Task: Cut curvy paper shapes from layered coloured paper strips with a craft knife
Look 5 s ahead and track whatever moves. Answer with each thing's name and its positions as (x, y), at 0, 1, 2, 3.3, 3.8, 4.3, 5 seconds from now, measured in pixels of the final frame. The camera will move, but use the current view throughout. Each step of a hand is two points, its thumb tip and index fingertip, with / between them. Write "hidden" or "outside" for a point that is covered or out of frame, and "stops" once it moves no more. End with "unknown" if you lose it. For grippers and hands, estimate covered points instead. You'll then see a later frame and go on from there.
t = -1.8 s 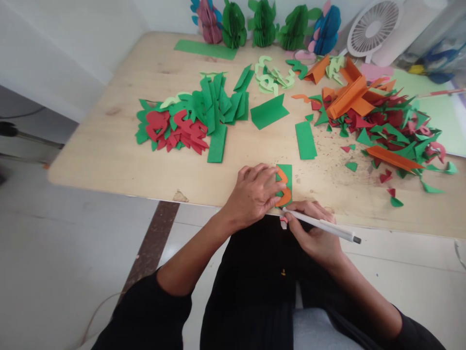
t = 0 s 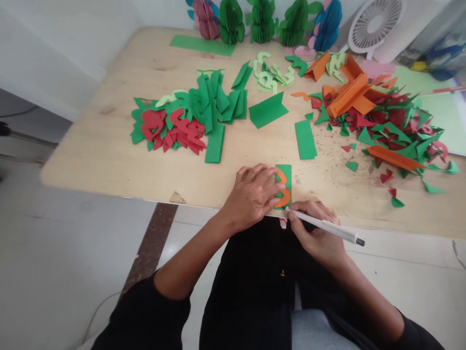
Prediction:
white pen-style craft knife: (325, 226) (333, 222) (331, 213) (318, 224) (314, 230) stops
right hand: (293, 213)/(290, 214) (298, 208)/(297, 210) (299, 199)/(299, 201) (296, 203)/(288, 196) (295, 203)/(287, 195) stops

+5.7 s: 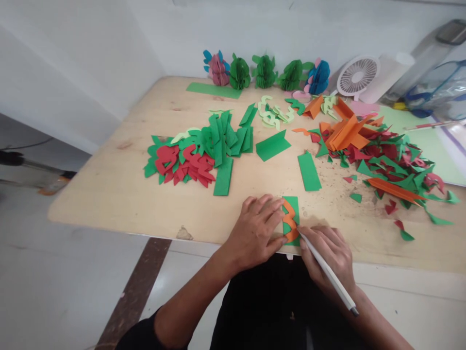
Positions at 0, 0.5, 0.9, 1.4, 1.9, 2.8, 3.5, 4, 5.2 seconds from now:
white pen-style craft knife: (328, 272) (329, 272) (322, 257) (313, 250) (313, 250) (313, 251) (314, 251) (314, 252) (329, 231)
left hand: (287, 239)/(286, 218) (285, 241)/(288, 220) (284, 241)/(287, 219) (284, 241)/(286, 219) (282, 241)/(284, 216) (281, 241)/(284, 219) (281, 241)/(285, 216) (281, 242)/(285, 219) (275, 239)/(283, 221)
right hand: (304, 240)/(295, 231) (305, 240)/(295, 231) (302, 230)/(293, 219) (295, 227)/(287, 216) (295, 227)/(287, 216) (296, 227)/(287, 215) (296, 227)/(287, 215) (296, 227)/(287, 215) (299, 218)/(291, 211)

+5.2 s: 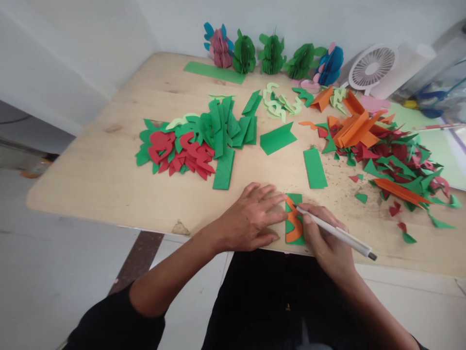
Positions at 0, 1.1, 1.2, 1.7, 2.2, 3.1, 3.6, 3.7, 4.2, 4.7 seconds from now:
white pen-style craft knife: (336, 233) (327, 221) (327, 222) (329, 226) (332, 232) (336, 234) (330, 242) (330, 242) (335, 224) (333, 221)
right hand: (304, 218)/(296, 210) (297, 209)/(291, 209) (297, 209)/(291, 209) (298, 211)/(293, 212) (302, 216)/(296, 217) (303, 219)/(297, 215) (301, 223)/(294, 217) (301, 222)/(294, 218) (299, 215)/(294, 213) (297, 213)/(292, 214)

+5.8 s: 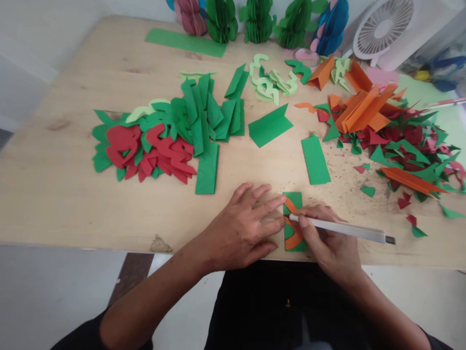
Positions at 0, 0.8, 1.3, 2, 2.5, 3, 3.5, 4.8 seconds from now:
white pen-style craft knife: (341, 228) (349, 227) (349, 225) (343, 226) (355, 266) (335, 287) (335, 287) (344, 255)
left hand: (276, 245)/(281, 224) (275, 245)/(284, 223) (276, 244)/(282, 223) (275, 245)/(281, 225) (276, 245)/(284, 224) (277, 246)/(286, 223) (277, 273)/(288, 245) (274, 272)/(289, 246)
right hand: (299, 219)/(294, 218) (305, 215)/(300, 218) (305, 213)/(301, 215) (302, 212)/(297, 212) (311, 236)/(303, 227) (308, 249)/(298, 239) (307, 248)/(298, 240) (302, 237)/(297, 234)

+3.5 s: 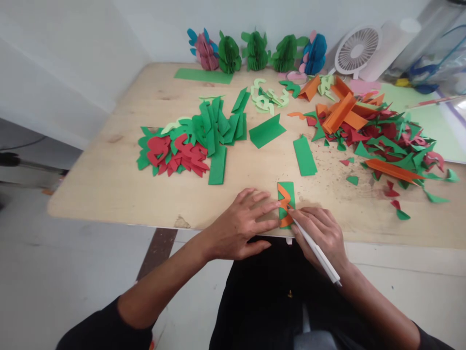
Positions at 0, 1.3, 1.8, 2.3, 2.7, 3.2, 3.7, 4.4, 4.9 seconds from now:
white pen-style craft knife: (316, 250) (322, 223) (322, 224) (327, 227) (329, 230) (330, 231) (331, 233) stops
right hand: (295, 222)/(286, 215) (290, 213)/(286, 211) (290, 212)/(286, 212) (294, 213)/(291, 213) (297, 216)/(292, 216) (298, 217)/(294, 218) (299, 219)/(294, 218) stops

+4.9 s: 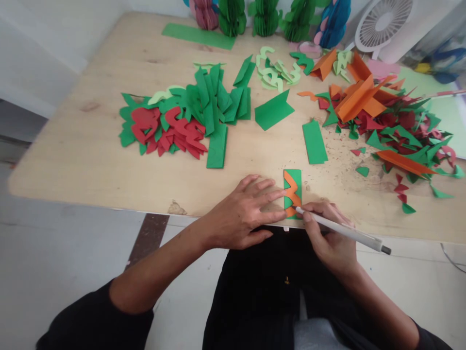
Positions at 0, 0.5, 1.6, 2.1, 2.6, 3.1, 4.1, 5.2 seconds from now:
white pen-style craft knife: (343, 229) (337, 229) (338, 228) (337, 226) (344, 222) (343, 219) (353, 233) (306, 206)
left hand: (272, 233)/(287, 217) (273, 232)/(285, 216) (272, 232)/(286, 217) (272, 232)/(286, 216) (272, 232)/(290, 215) (271, 233)/(288, 216) (292, 198)/(287, 200) (292, 198)/(290, 197)
right hand: (306, 212)/(301, 213) (301, 214)/(296, 216) (302, 213)/(298, 215) (303, 212)/(297, 214) (307, 208)/(304, 209) (306, 203)/(300, 200) (332, 208)/(322, 199) (303, 192)/(296, 184)

